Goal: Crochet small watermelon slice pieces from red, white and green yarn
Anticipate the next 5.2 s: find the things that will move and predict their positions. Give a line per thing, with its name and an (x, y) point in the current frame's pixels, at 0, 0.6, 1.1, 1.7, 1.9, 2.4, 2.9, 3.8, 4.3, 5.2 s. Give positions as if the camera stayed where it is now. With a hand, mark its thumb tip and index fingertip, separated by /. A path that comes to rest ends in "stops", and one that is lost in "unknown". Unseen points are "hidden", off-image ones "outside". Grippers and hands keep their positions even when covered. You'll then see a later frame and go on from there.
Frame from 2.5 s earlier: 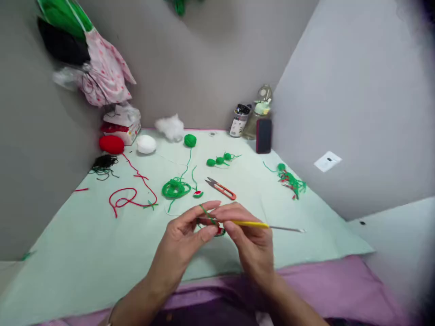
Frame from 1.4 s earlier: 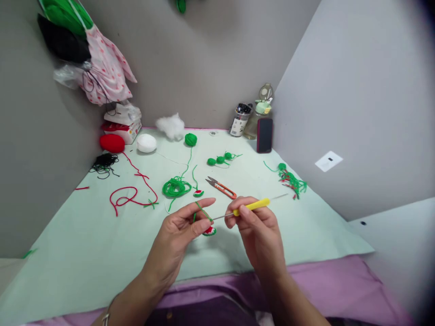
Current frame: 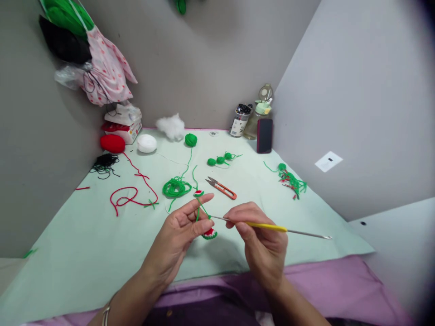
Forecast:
yellow-handled crochet hook: (268, 227) (233, 266) (260, 221) (253, 219) (252, 220) (237, 283) (257, 243) (251, 219) (260, 232) (253, 213)
crocheted watermelon slice: (209, 234) (211, 234) (213, 234) (210, 230) (209, 234) (202, 231) (204, 236) (209, 239) (205, 237) (231, 234)
left hand: (216, 218)/(212, 195) (220, 218)/(211, 192) (219, 218)/(215, 203) (209, 212)/(209, 215) (203, 208)/(204, 212) (198, 206)/(197, 209) (206, 203)/(198, 213) (206, 205)/(201, 214) (208, 205)/(201, 215) (218, 220)/(215, 230)
right hand: (237, 222)/(228, 222) (219, 232)/(205, 226) (234, 217)/(225, 215) (231, 216)/(223, 218) (229, 218)/(222, 219) (216, 243)/(202, 237) (226, 230)/(215, 226) (229, 219)/(216, 222) (231, 224)/(221, 220) (238, 215)/(229, 217)

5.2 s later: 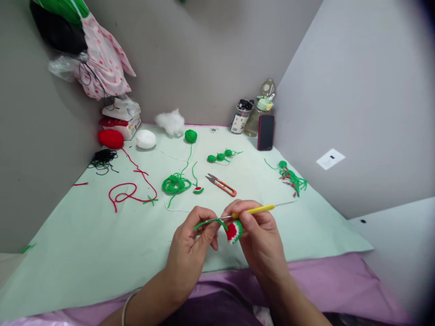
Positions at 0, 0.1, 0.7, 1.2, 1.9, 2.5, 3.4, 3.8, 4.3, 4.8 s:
yellow-handled crochet hook: (257, 210) (250, 212) (251, 213) (251, 257) (259, 206) (255, 213) (273, 220) (271, 236) (271, 230) (268, 236)
crocheted watermelon slice: (233, 232) (223, 238) (218, 233) (216, 233) (213, 234) (222, 234) (215, 231) (216, 219) (216, 223) (217, 225)
left hand: (219, 217)/(216, 227) (222, 220)/(219, 229) (203, 202)/(201, 211) (208, 205)/(202, 214) (210, 211)/(202, 220) (205, 204)/(207, 213) (207, 205)/(203, 216) (208, 210)/(206, 204) (213, 211)/(208, 206) (216, 211)/(208, 211)
right hand: (241, 212)/(232, 214) (237, 214)/(227, 215) (234, 214)/(226, 217) (222, 231)/(211, 227) (245, 208)/(238, 213) (236, 212)/(223, 216) (250, 218)/(239, 219) (236, 228)/(226, 227) (238, 221)/(229, 221) (234, 225)/(226, 221)

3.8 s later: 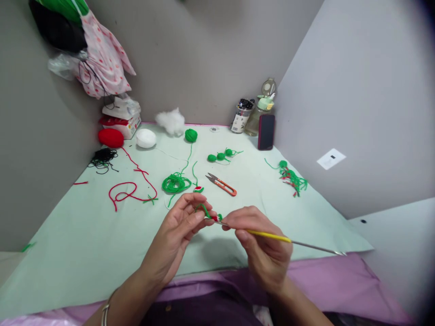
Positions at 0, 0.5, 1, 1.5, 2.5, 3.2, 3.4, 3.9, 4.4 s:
yellow-handled crochet hook: (271, 235) (270, 229) (267, 236) (257, 251) (261, 233) (262, 209) (259, 201) (257, 185) (253, 158)
crocheted watermelon slice: (215, 218) (215, 222) (217, 224) (217, 225) (219, 230) (208, 235) (211, 233) (221, 219) (211, 188)
left hand: (208, 209)/(206, 203) (212, 210)/(207, 205) (215, 210)/(208, 210) (215, 208)/(204, 206) (215, 209)/(209, 216) (214, 209)/(203, 217) (214, 210)/(204, 217) (227, 207)/(218, 201) (217, 171)/(208, 172)
right hand: (235, 228)/(225, 226) (237, 220)/(228, 220) (234, 224)/(225, 220) (224, 228)/(217, 220) (231, 223)/(222, 217) (243, 209)/(234, 213) (247, 201)/(240, 209) (242, 184)/(232, 189) (237, 155)/(230, 161)

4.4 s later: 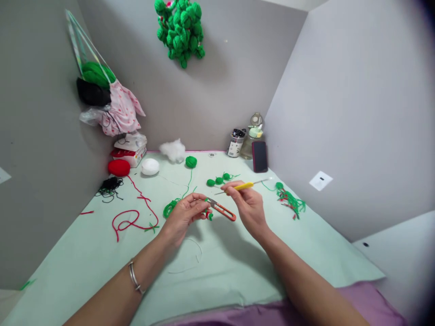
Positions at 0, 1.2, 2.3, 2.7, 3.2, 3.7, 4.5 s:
yellow-handled crochet hook: (243, 187) (217, 206) (218, 203) (221, 193) (218, 202) (215, 206) (225, 189)
crocheted watermelon slice: (209, 215) (203, 225) (199, 226) (201, 228) (198, 225) (197, 224) (202, 224)
orange thread snips: (222, 209) (217, 205) (213, 205) stops
left hand: (213, 200)/(206, 199) (215, 212)/(206, 210) (213, 212)/(207, 218) (216, 216)/(212, 220) (209, 210)/(205, 219) (207, 209)/(208, 213) (210, 212)/(213, 217)
right hand: (229, 185)/(225, 189) (207, 212)/(211, 213) (206, 210)/(212, 213) (216, 200)/(223, 212) (208, 208)/(213, 211) (205, 212)/(218, 219) (217, 192)/(225, 206)

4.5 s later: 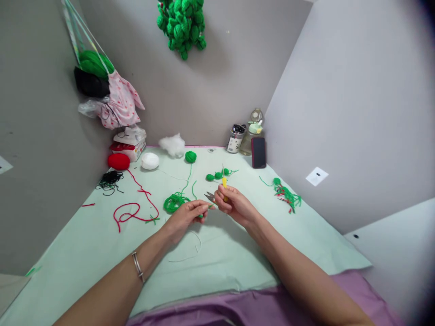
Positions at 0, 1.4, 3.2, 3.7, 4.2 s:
yellow-handled crochet hook: (224, 182) (267, 162) (256, 206) (240, 191) (226, 176)
crocheted watermelon slice: (201, 216) (237, 190) stops
crocheted watermelon slice: hidden (197, 208) (235, 178) stops
loose bundle of green yarn: (175, 203) (175, 203) (173, 187) (173, 188) hidden
left hand: (210, 204)/(212, 209) (190, 187)/(192, 187) (176, 179)/(178, 177) (173, 178)/(175, 176) unknown
right hand: (217, 184)/(224, 198) (259, 161)/(253, 164) (212, 210)/(204, 223) unknown

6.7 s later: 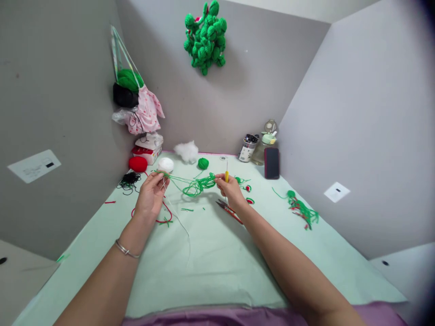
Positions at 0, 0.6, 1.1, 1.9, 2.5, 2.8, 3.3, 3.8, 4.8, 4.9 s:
yellow-handled crochet hook: hidden (190, 184) (215, 166) (150, 193) (215, 176) (215, 199) (234, 189) (227, 193) stops
loose bundle of green yarn: (198, 186) (181, 191) (200, 187) stops
red yarn strand: (162, 216) (162, 216) (162, 216) (147, 209) (187, 201) (195, 194) (212, 187) (206, 194) stops
left hand: (157, 168)/(159, 165) (167, 170)/(170, 167) (168, 173)/(167, 169) (127, 160)/(124, 158) (194, 185)/(195, 187) (198, 185)/(198, 192) (210, 190)/(209, 198) (209, 188)/(206, 197) (215, 198)/(210, 200) (215, 198)/(209, 202)

